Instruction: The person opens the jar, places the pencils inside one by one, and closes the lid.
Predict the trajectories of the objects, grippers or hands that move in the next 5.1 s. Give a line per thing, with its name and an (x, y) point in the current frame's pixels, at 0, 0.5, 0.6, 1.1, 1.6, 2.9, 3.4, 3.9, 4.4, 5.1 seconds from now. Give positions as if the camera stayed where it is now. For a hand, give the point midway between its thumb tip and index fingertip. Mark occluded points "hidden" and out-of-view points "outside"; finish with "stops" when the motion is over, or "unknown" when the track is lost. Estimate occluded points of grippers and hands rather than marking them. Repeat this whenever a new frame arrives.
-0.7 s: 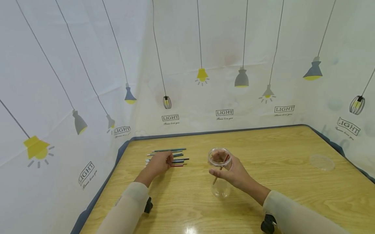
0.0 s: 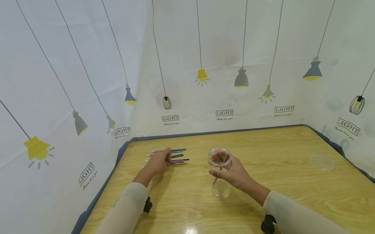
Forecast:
red pencil: (169, 162) (168, 154) (168, 152) (178, 138) (185, 126) (202, 121) (207, 123) (209, 125) (210, 127) (221, 170)
left hand: (171, 159) (171, 147) (171, 144) (176, 131) (180, 121) (193, 117) (198, 118) (201, 120) (201, 121) (196, 118)

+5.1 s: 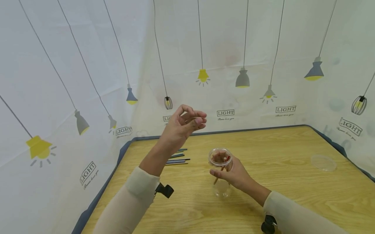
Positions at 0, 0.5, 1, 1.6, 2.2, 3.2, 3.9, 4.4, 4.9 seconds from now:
left hand: (197, 118) (195, 116) (192, 117) (189, 120) (185, 128) (181, 146) (172, 160) stops

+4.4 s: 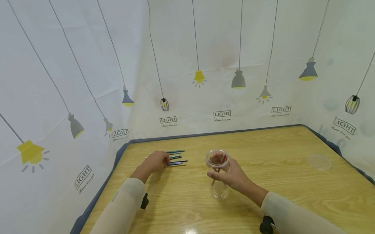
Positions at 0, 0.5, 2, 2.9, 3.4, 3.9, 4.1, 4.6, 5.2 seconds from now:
yellow pencil: (168, 166) (168, 166) (169, 164) (176, 138) (178, 123) (181, 118) (183, 117) (190, 116) (200, 119)
left hand: (168, 163) (168, 163) (171, 158) (174, 133) (174, 120) (176, 115) (177, 114) (184, 114) (193, 117)

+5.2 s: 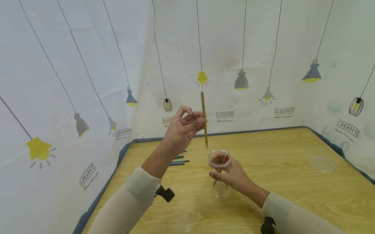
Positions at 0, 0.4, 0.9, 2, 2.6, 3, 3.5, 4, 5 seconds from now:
yellow pencil: (204, 120) (208, 122) (209, 125) (212, 142) hidden hidden hidden hidden hidden
left hand: (196, 118) (199, 118) (200, 120) (203, 121) (192, 109) (190, 108) (186, 114) (180, 123) (174, 157)

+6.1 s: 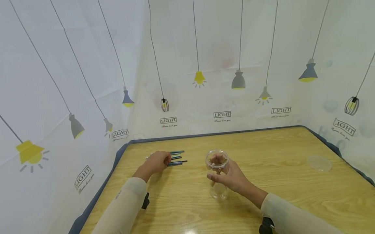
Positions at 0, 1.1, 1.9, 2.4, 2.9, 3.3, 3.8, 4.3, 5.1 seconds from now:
black pencil: hidden (167, 163) (170, 158) (175, 149) (180, 137) (180, 132) (185, 126) (189, 122) (195, 120)
left hand: (169, 162) (169, 159) (172, 151) (176, 143) (177, 132) (177, 127) (178, 122) (182, 119) (187, 118)

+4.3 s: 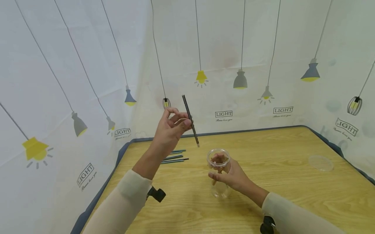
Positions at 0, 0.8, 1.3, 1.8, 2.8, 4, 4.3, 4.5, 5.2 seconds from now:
black pencil: (191, 121) (197, 119) (202, 122) (205, 124) (205, 128) (206, 131) (206, 132) (206, 133) (213, 170)
left hand: (184, 118) (189, 116) (195, 119) (198, 121) (198, 125) (199, 127) (199, 128) (199, 128) (194, 115)

